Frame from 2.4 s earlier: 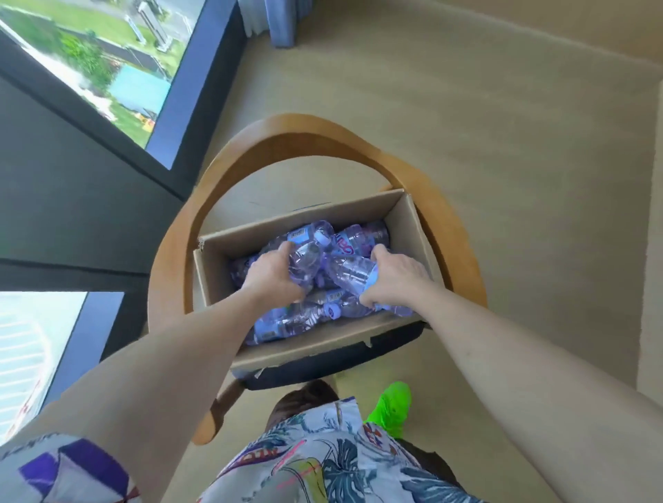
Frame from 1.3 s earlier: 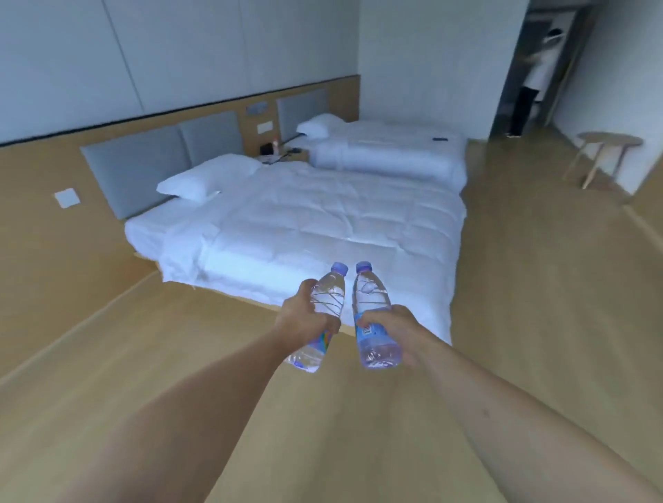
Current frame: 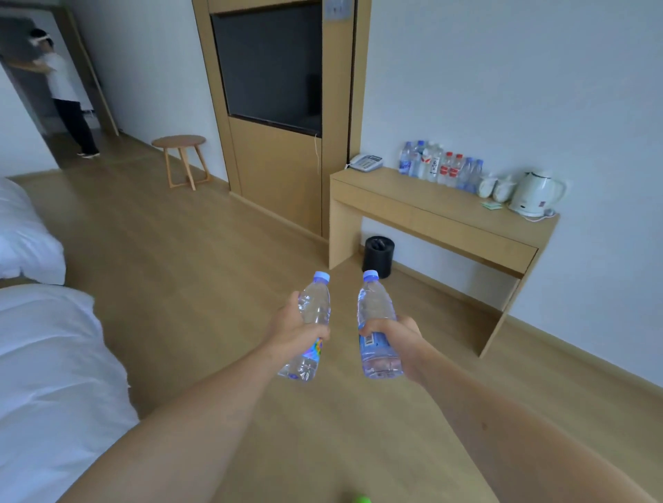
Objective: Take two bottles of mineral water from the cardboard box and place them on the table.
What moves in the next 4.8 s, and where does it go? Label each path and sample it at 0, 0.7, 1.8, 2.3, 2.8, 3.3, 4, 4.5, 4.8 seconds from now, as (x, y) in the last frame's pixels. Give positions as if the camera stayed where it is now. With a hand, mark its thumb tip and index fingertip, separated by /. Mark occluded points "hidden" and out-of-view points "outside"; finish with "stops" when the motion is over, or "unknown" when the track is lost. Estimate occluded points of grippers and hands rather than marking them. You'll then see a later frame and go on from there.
purple-capped water bottle: (309, 327) (344, 223) (340, 169) (360, 161) (374, 160) (387, 153) (395, 151) stops
purple-capped water bottle: (377, 326) (382, 223) (367, 165) (384, 159) (390, 158) (393, 159) stops
left hand: (327, 336)/(312, 304) (355, 226)/(347, 211) (348, 168)/(342, 164) (366, 162)/(362, 155) (379, 160)/(377, 156) (392, 151)/(387, 150) (402, 146)/(396, 147) stops
right hand: (361, 335)/(370, 331) (371, 222)/(378, 228) (362, 155)/(364, 168) (375, 158)/(384, 162) (382, 156)/(394, 158) (387, 159)/(395, 157) stops

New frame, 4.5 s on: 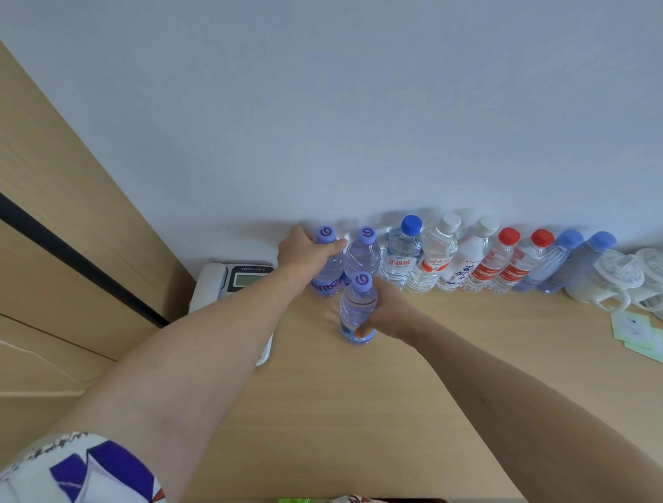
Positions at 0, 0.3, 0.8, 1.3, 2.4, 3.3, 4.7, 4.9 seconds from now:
purple-capped water bottle: (327, 264) (326, 263) (327, 263) (325, 259) (325, 251) (324, 248) (324, 242) (324, 242)
purple-capped water bottle: (358, 308) (361, 314) (351, 308) (338, 301) (326, 297) (319, 296) (324, 312) (324, 312)
left hand: (344, 239)/(314, 241) (338, 246)/(322, 239) (341, 244)/(321, 237) (336, 244)/(320, 237) (334, 246)/(321, 242) (326, 236)/(317, 235) (325, 276)/(334, 268) (328, 276)/(336, 269)
right hand: (358, 336)/(353, 297) (346, 332)/(354, 304) (341, 320)/(348, 290) (331, 306)/(338, 285) (322, 303)/(331, 277) (315, 298)/(325, 270) (356, 363)/(384, 319) (347, 358)/(376, 315)

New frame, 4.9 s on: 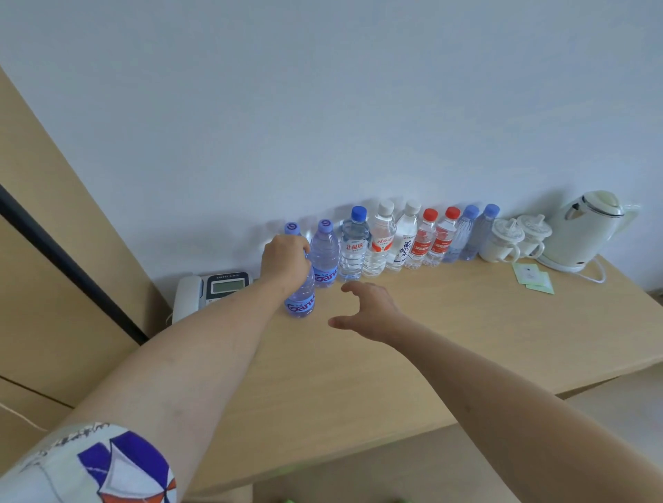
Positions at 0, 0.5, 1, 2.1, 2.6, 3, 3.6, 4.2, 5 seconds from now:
left hand: (301, 259)/(306, 254) (353, 243)/(346, 220) (619, 302)/(605, 270) outside unknown
right hand: (328, 319)/(344, 285) (363, 303)/(379, 264) (622, 349)/(646, 309) outside unknown

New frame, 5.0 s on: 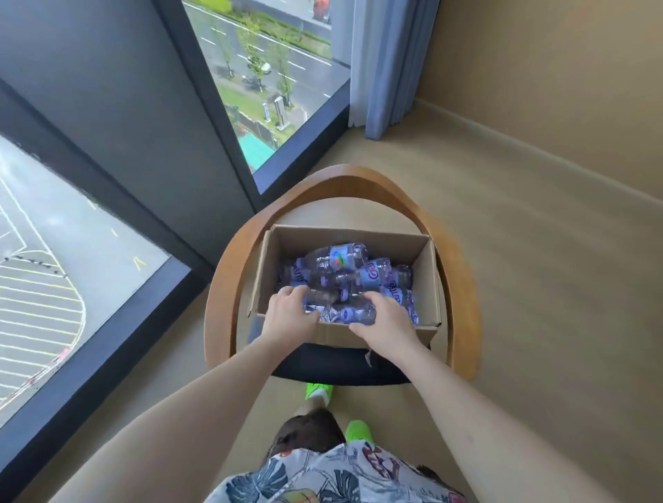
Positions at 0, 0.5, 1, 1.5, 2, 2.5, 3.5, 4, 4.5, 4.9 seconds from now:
purple-capped water bottle: (309, 307) (309, 307) (312, 309) (311, 298) (397, 287) outside hidden hidden hidden hidden
purple-capped water bottle: (381, 309) (381, 309) (380, 318) (382, 294) (496, 322) outside hidden hidden hidden hidden
left hand: (316, 309)/(305, 288) (322, 314)/(327, 293) (305, 318)/(319, 307) (316, 305)/(324, 298) (436, 297)/(421, 293) outside unknown
right hand: (350, 322)/(365, 293) (364, 323)/(362, 303) (369, 322)/(366, 313) (383, 304)/(375, 277) (528, 295)/(504, 289) outside unknown

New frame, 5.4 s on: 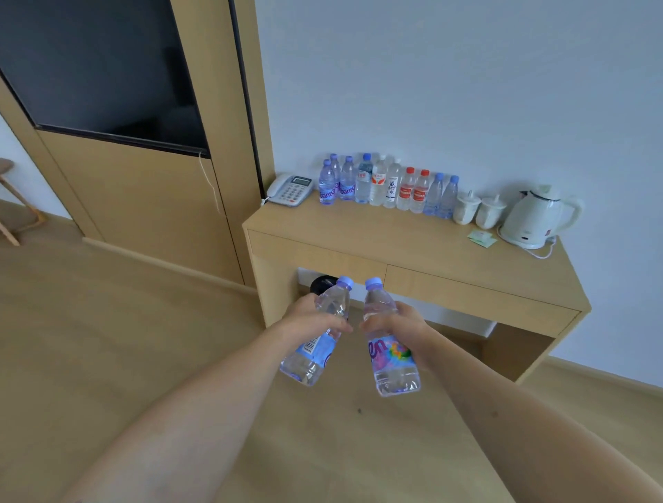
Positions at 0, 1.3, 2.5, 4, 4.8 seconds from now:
purple-capped water bottle: (318, 332) (330, 189) (341, 176) stops
purple-capped water bottle: (388, 338) (364, 203) (359, 188) (357, 182) (355, 181)
left hand: (352, 327)/(334, 312) (338, 193)/(338, 183) (340, 175)/(348, 171) stops
right hand: (362, 329)/(369, 314) (353, 200)/(362, 193) (357, 188)/(363, 183) (359, 174)/(363, 170) (362, 174)/(361, 171)

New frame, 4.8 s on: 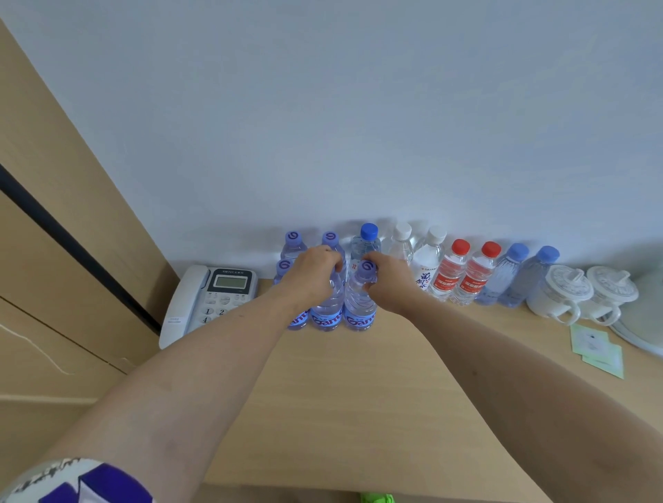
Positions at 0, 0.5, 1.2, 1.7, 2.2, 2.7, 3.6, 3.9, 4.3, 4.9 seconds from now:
left hand: (322, 279)/(335, 270) (343, 278)/(348, 251) (596, 407)/(604, 353) outside unknown
right hand: (375, 284)/(367, 270) (378, 291)/(385, 257) (595, 427)/(633, 386) outside unknown

